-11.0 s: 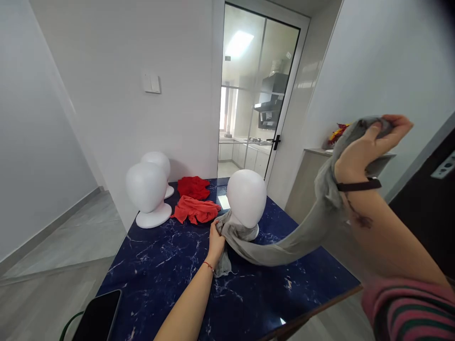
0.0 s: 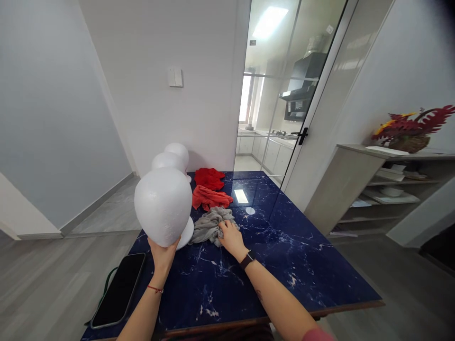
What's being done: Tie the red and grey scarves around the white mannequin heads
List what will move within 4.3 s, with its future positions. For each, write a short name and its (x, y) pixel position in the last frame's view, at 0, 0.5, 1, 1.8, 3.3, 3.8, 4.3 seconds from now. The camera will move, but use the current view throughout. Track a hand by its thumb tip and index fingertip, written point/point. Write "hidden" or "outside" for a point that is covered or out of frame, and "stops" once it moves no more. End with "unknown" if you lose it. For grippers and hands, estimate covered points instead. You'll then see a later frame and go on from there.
grey scarf: (212, 225) (257, 211) (257, 213) (263, 216) (252, 229) (250, 181) (241, 172)
white mannequin head: hidden hidden (207, 201) hidden (198, 207) stops
right hand: (221, 235)/(220, 226) (261, 215)/(262, 208) (268, 208)/(262, 210) (289, 211)/(277, 210) (314, 188)/(317, 193) unknown

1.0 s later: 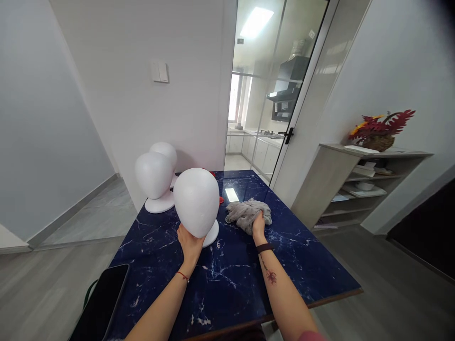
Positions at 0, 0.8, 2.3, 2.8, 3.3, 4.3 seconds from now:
grey scarf: (248, 213) (253, 216) (244, 234) (240, 184) (231, 174) (242, 236)
right hand: (258, 208)/(253, 210) (278, 210)/(267, 209) (303, 189)/(305, 194) unknown

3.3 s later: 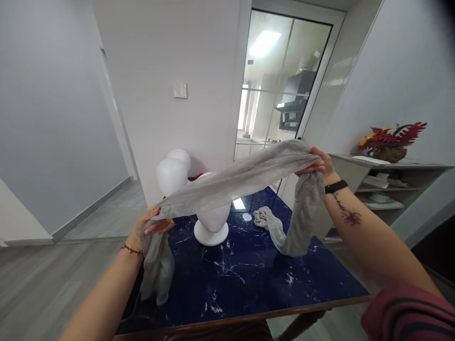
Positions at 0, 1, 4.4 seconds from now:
grey scarf: (245, 177) (252, 236) (227, 235)
left hand: (159, 211)/(149, 227) (198, 232)/(201, 228) (211, 237)/(214, 239)
right hand: (303, 145)/(312, 159) (236, 235)/(233, 231) (228, 193)/(232, 194)

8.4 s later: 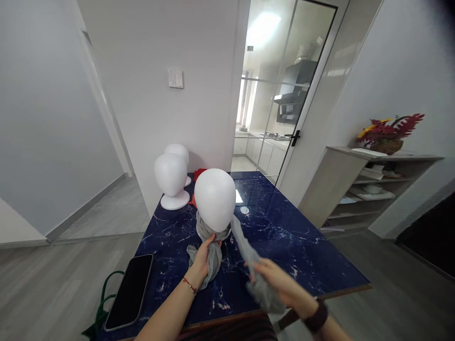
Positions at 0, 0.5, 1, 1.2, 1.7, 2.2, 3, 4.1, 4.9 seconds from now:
grey scarf: (222, 242) (219, 255) (219, 250) (215, 260) (213, 262) (216, 257) (215, 253) (217, 246) (221, 247)
left hand: (216, 236)/(218, 237) (218, 246)/(217, 241) (197, 247)/(200, 246) (195, 254)/(207, 250) (202, 263)/(212, 252) (210, 268)/(216, 258) (204, 258)/(203, 260) (210, 243)/(207, 236) (213, 251)/(217, 250)
right hand: (243, 269)/(238, 271) (221, 262)/(217, 266) (222, 260)/(215, 261) (224, 259)/(218, 263) (222, 256)/(217, 258) (222, 250)/(214, 259) (217, 275)/(215, 265) (220, 246)/(221, 242) (222, 244)/(222, 237)

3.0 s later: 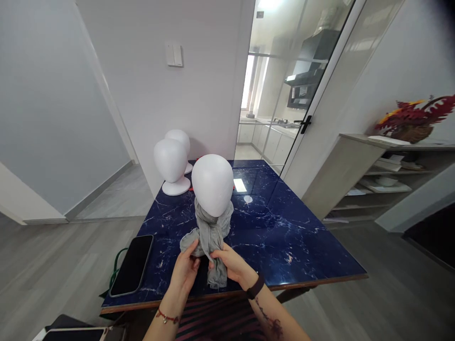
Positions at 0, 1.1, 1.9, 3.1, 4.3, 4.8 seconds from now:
grey scarf: (210, 237) (213, 231) (218, 232) (214, 220) (216, 237) (217, 236)
left hand: (199, 241)/(198, 243) (205, 228)/(204, 221) (209, 236)/(213, 235) (186, 223)/(184, 223) (202, 218)/(200, 221) (200, 207)/(200, 202)
right hand: (211, 257)/(209, 248) (216, 231)/(217, 228) (218, 229)/(219, 223) (230, 218)/(234, 214) (227, 217)/(226, 225) (223, 213)/(227, 210)

